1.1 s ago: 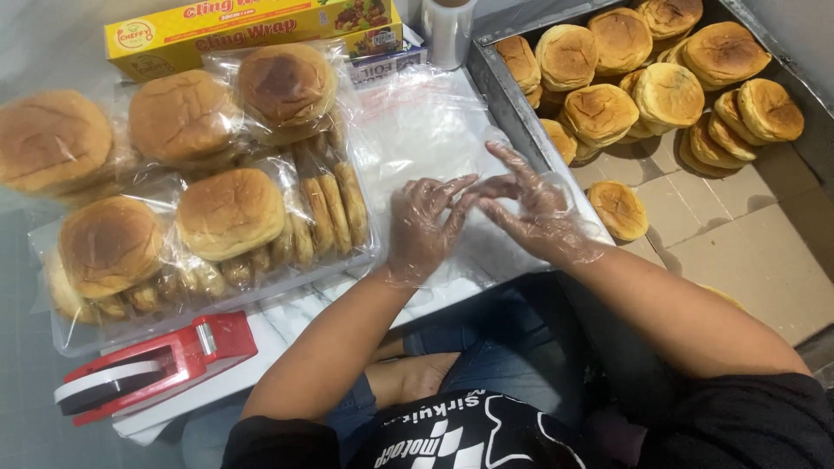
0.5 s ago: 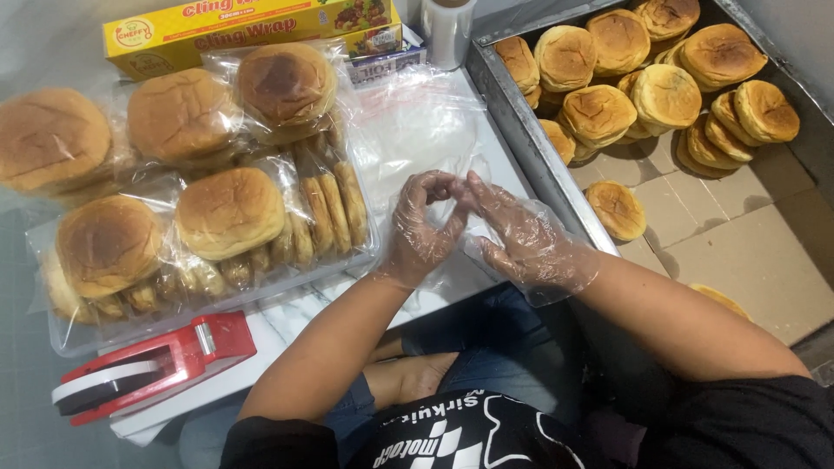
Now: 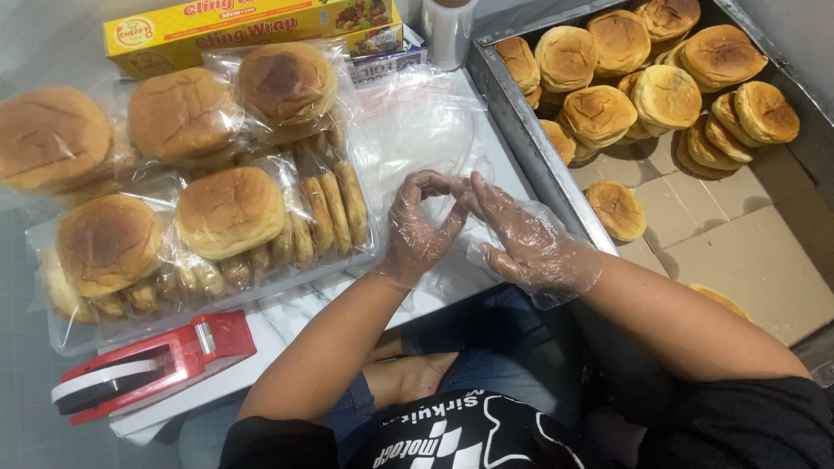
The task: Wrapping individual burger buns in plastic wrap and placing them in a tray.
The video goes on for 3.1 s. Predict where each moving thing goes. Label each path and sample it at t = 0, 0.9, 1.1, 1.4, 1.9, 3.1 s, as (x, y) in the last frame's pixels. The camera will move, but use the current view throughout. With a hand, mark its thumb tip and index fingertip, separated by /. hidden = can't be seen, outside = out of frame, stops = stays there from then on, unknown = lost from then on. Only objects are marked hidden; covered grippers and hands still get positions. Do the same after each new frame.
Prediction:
clear plastic bag: (464, 237) (477, 224) (489, 226) (479, 222) stops
left hand: (478, 194)/(450, 184) (450, 190)/(445, 192) (477, 211)/(471, 209) (459, 198)/(455, 198) (465, 214)/(459, 213) (466, 208)/(464, 207)
right hand: (479, 254)/(472, 182) (484, 197)/(487, 153) (491, 184)/(500, 156) (480, 195)/(492, 165) (513, 184)/(510, 169) (502, 189)/(506, 128)

